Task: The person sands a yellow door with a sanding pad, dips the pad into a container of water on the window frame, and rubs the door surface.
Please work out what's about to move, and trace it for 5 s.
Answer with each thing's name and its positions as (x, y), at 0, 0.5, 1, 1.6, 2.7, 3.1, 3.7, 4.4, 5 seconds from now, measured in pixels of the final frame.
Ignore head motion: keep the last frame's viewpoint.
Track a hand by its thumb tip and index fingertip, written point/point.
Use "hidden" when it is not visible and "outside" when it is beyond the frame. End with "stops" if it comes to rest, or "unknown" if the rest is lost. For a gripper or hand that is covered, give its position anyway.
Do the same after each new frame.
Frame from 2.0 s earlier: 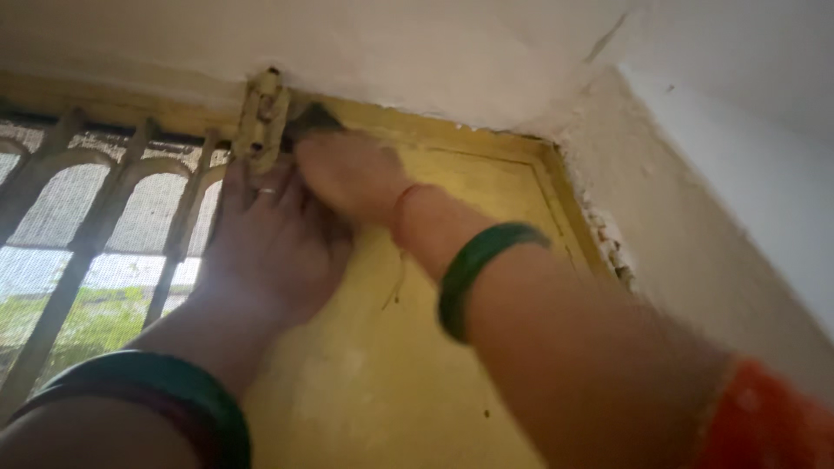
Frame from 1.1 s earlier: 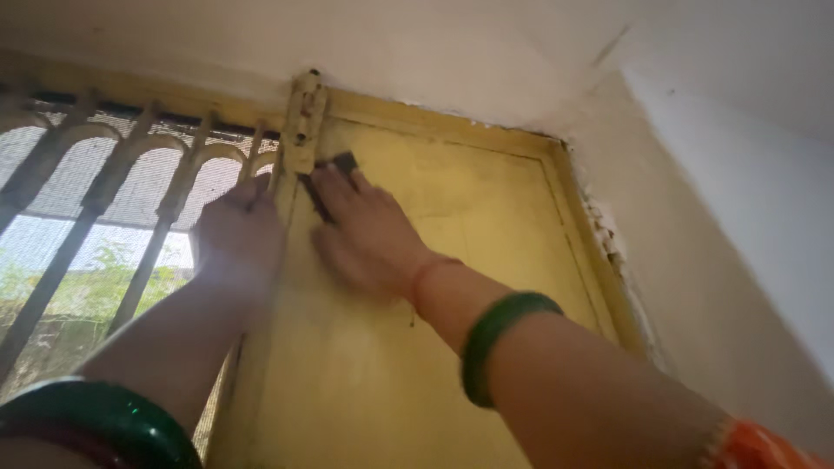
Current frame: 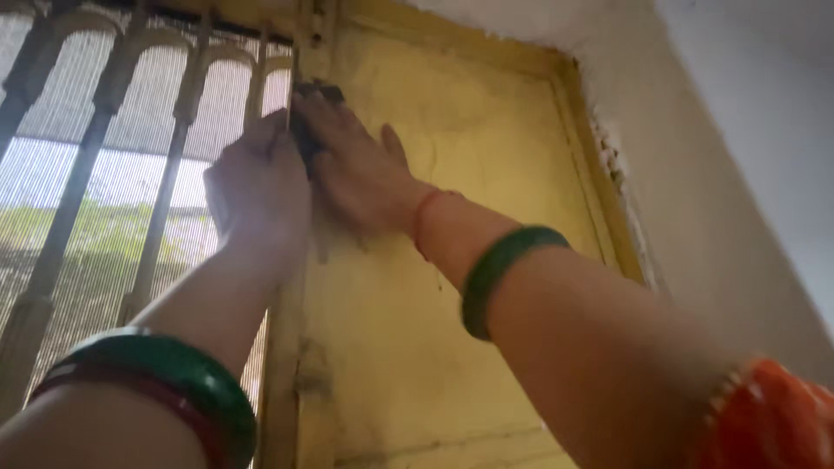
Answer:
dark sanding pad: (315, 115) (317, 207) (317, 153) (305, 144) (330, 140) (336, 229) (385, 208) (443, 156) (477, 111)
left hand: (282, 137)/(281, 118) (267, 144)/(273, 120) (275, 137)/(278, 111) (265, 140)/(272, 137) (272, 152)/(278, 108) (297, 183)/(285, 119) (320, 202)/(331, 167) (330, 213)/(334, 180) (364, 260)/(326, 163)
right hand: (324, 167)/(297, 104) (319, 260)/(301, 185) (310, 221)/(300, 148) (317, 181)/(314, 116) (323, 204)/(303, 149) (345, 313)/(321, 237) (412, 260)/(376, 214) (424, 185)/(435, 133) (426, 137)/(434, 89)

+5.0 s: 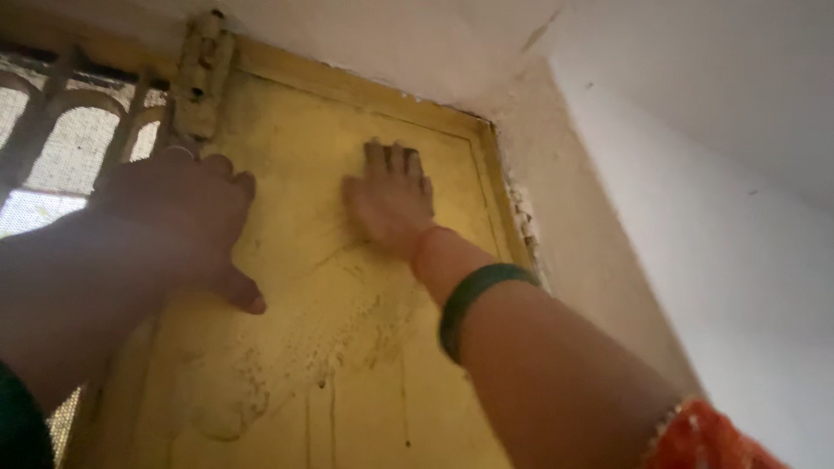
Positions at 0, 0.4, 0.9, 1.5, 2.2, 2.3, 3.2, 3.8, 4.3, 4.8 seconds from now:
dark sanding pad: (391, 162) (380, 152) (361, 140) (338, 112) (422, 135) (452, 147) (461, 163) (480, 192) (459, 173) (426, 211)
left hand: (254, 309)/(223, 203) (274, 303)/(220, 218) (276, 300)/(223, 209) (325, 270)/(298, 155) (348, 269)/(287, 148) (347, 268)/(287, 149) (400, 294)/(390, 185) (406, 269)/(385, 172) (415, 335)/(385, 211) (268, 380)/(293, 223)
right hand: (339, 182)/(350, 137) (338, 175)/(345, 135) (346, 166)/(352, 131) (278, 122)/(290, 115) (390, 161)/(412, 123) (403, 162)/(434, 130) (406, 188)/(448, 149) (428, 209)/(465, 174) (413, 188)/(445, 159) (365, 243)/(402, 195)

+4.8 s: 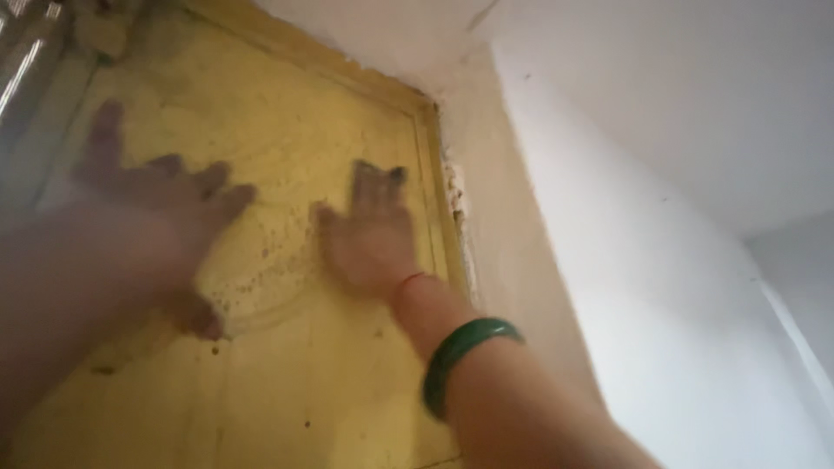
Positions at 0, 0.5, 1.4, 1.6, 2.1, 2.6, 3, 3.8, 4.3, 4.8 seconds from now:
dark sanding pad: (378, 182) (417, 203) (218, 218) (243, 182) (100, 221) (64, 259) (102, 58) (104, 78) (105, 165) (124, 263)
left hand: (206, 334)/(239, 182) (199, 321)/(183, 159) (204, 230)/(155, 157) (207, 135)/(166, 116) (89, 130)/(23, 56) outside/(56, 125) outside/(49, 144) (11, 86)/(61, 137) (31, 99)/(70, 161) (86, 117)/(62, 105)
right hand: (315, 208)/(356, 164) (358, 229)/(388, 185) (205, 298)/(233, 212) (209, 258)/(193, 178) (79, 310)/(60, 237) (80, 374)/(40, 258) (89, 120)/(72, 43) (66, 164)/(71, 81) (105, 256)/(64, 165) (68, 361)/(38, 264)

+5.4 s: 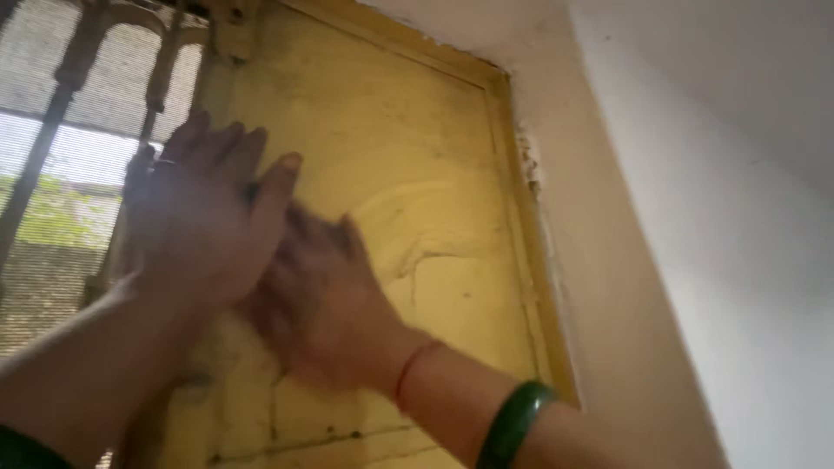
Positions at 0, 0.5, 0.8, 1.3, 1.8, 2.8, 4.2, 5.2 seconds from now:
dark sanding pad: (280, 215) (320, 254) (454, 204) (441, 179) (431, 167) (392, 249) (427, 221) (330, 192)
left hand: (287, 170)/(253, 134) (306, 225)/(297, 198) (302, 234)/(287, 202) (308, 214)/(299, 195) (329, 199)/(297, 154) (336, 367)/(357, 227) (202, 363)/(281, 223) (245, 304)/(281, 163)
right hand: (289, 293)/(270, 240) (311, 331)/(306, 261) (404, 256)/(414, 203) (405, 221)/(407, 173) (399, 204)/(405, 167) (399, 263)/(383, 246) (392, 271)/(388, 216) (369, 246)/(360, 191)

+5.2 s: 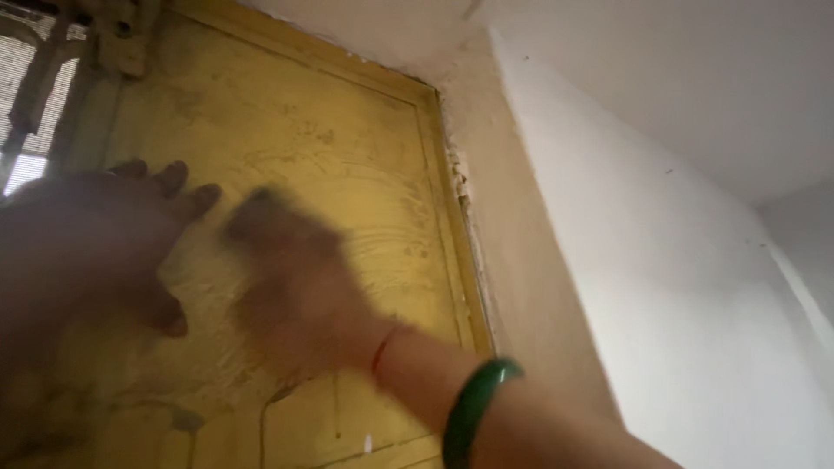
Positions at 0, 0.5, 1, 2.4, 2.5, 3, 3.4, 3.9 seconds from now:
dark sanding pad: (257, 216) (210, 198) (337, 157) (173, 76) (184, 64) (140, 70) (139, 58) (201, 45)
left hand: (168, 333)/(206, 189) (186, 312)/(193, 157) (220, 299)/(188, 145) (207, 251)/(114, 80) (219, 250)/(121, 64) (224, 240)/(123, 55) (211, 246)/(124, 66) (222, 246)/(112, 64)
right hand: (300, 267)/(289, 213) (255, 253)/(227, 202) (332, 186)/(289, 149) (186, 106)/(177, 87) (194, 71)/(198, 59) (155, 72)/(147, 54) (162, 73)/(153, 55) (200, 60)/(198, 53)

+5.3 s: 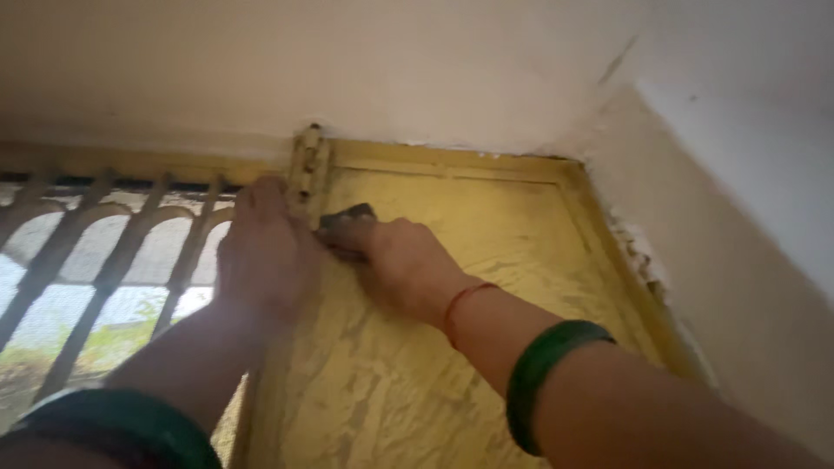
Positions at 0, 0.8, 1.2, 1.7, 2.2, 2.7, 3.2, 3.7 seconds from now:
dark sanding pad: (345, 231) (359, 174) (307, 176) (312, 172) (304, 193) (298, 204) (302, 221) (312, 107)
left hand: (301, 221)/(281, 183) (269, 231)/(273, 206) (288, 217)/(287, 167) (291, 210)/(288, 173) (287, 202)/(282, 169) (281, 195)/(285, 179) (265, 210)/(272, 175) (295, 206)/(289, 168)
right hand: (351, 255)/(323, 236) (361, 186)/(351, 174) (315, 181)/(317, 168) (317, 176)/(320, 158) (309, 189)/(299, 174) (309, 214)/(292, 205) (324, 244)/(308, 234) (328, 126)/(316, 113)

